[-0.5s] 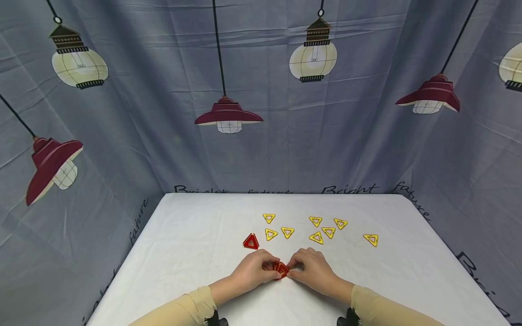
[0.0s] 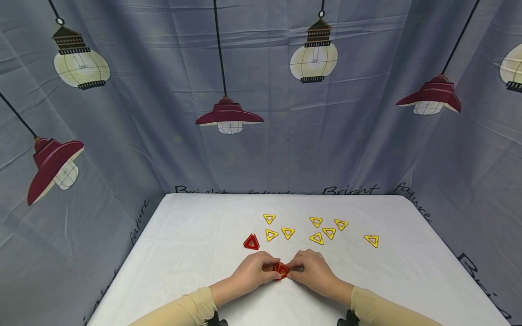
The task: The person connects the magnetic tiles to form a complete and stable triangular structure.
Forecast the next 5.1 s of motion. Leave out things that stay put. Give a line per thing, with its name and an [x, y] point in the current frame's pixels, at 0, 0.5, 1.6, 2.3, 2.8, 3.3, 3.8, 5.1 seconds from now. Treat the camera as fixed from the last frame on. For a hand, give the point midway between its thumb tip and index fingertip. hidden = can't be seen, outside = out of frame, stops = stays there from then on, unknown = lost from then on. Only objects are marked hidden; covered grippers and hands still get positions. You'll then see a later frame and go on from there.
red and yellow magnetic tile pyramid: [281, 270] [281, 271] [242, 266] [224, 253] [216, 244] stops
left hand: [286, 270] [284, 271] [242, 269] [224, 256] [217, 247] [215, 243] [217, 233] [285, 255]
right hand: [291, 274] [290, 274] [254, 271] [238, 260] [230, 250] [230, 253] [237, 243] [309, 236]

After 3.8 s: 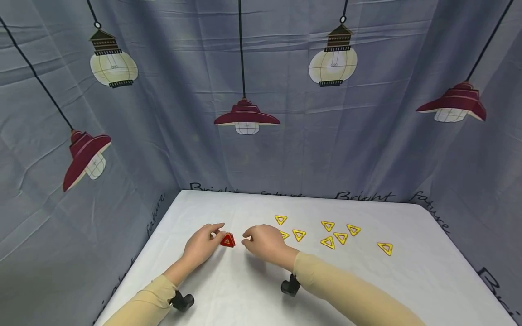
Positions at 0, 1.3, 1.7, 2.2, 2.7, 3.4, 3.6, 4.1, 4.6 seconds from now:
yellow and red triangular magnetic tile: [299, 235] [299, 235] [299, 235] [299, 235] [299, 234] [301, 240] [303, 243] [301, 259] [287, 281]
left hand: [230, 230] [296, 256] [306, 259] [308, 249] [309, 248] [310, 255] [310, 258] [305, 275] [287, 290]
right hand: [249, 241] [320, 239] [331, 246] [332, 251] stops

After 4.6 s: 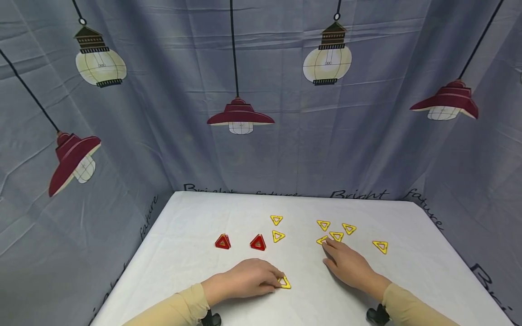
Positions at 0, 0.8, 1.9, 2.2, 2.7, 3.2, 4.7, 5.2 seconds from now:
yellow and red triangular magnetic tile: [284, 283] [284, 281] [283, 281] [283, 281] [283, 281] [291, 278] stops
yellow and red triangular magnetic tile: [323, 241] [323, 242] [311, 269] [315, 271] [314, 270] [317, 271] [300, 274] [301, 275]
left hand: [284, 291] [287, 281] [287, 281] [287, 281] [288, 280] [296, 277] stops
right hand: [330, 253] [328, 254] [316, 280] [323, 270] [320, 274] [321, 277] [303, 278] [303, 279]

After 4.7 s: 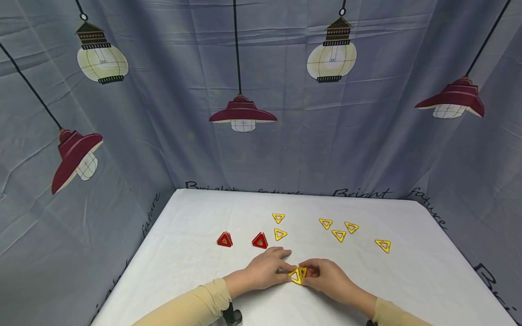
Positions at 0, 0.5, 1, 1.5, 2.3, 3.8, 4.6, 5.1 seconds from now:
yellow and red triangular magnetic tile: [296, 276] [297, 276] [307, 274] [314, 272] stops
yellow and red triangular magnetic tile: [303, 273] [303, 273] [313, 271] [319, 271] stops
yellow and red triangular magnetic tile: [280, 235] [280, 235] [280, 235] [280, 235] [280, 235] [286, 237] [282, 257] [279, 268]
left hand: [299, 276] [299, 276] [310, 273] [316, 271] [317, 271] [299, 254] [290, 273] [282, 281]
right hand: [305, 276] [305, 277] [315, 275] [322, 273] stops

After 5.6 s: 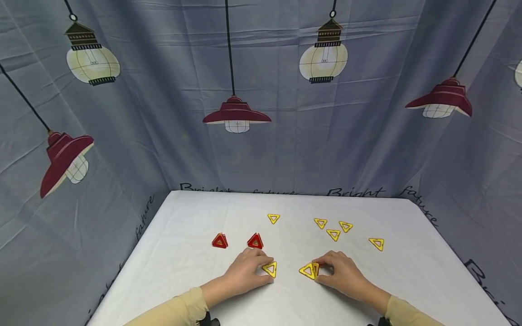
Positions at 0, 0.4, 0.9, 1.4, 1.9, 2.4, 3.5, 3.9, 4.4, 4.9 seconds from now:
yellow and red triangular magnetic tile: [308, 271] [308, 271] [308, 271] [308, 271] [309, 271] [308, 271] [306, 270] [304, 269] [298, 269] [296, 267]
yellow and red triangular magnetic tile: [316, 269] [316, 269] [316, 269] [316, 269] [316, 269] [315, 269] [312, 268] [310, 266] [304, 265] [300, 265]
yellow and red triangular magnetic tile: [271, 269] [271, 269] [271, 268] [272, 269] [273, 269] [274, 269] [278, 264] [283, 260] [289, 257] [293, 261]
left hand: [278, 272] [279, 272] [280, 272] [282, 273] [283, 273] [283, 273] [286, 266] [287, 264] [292, 262] [297, 265]
right hand: [318, 274] [318, 273] [318, 274] [318, 274] [318, 274] [318, 274] [315, 271] [313, 269] [308, 268] [305, 267]

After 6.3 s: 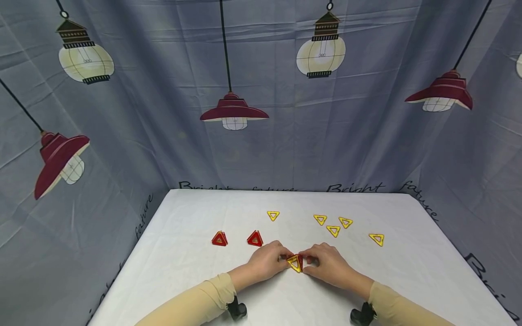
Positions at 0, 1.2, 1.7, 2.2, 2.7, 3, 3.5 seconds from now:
yellow and red triangular magnetic tile: [293, 259] [303, 258] stops
yellow triangular magnetic tile: [273, 216] [273, 216] [273, 216] [277, 215] [286, 228] [288, 239] [282, 256]
left hand: [296, 263] [298, 241] [289, 225] [283, 226] [290, 239] [290, 251] [284, 269]

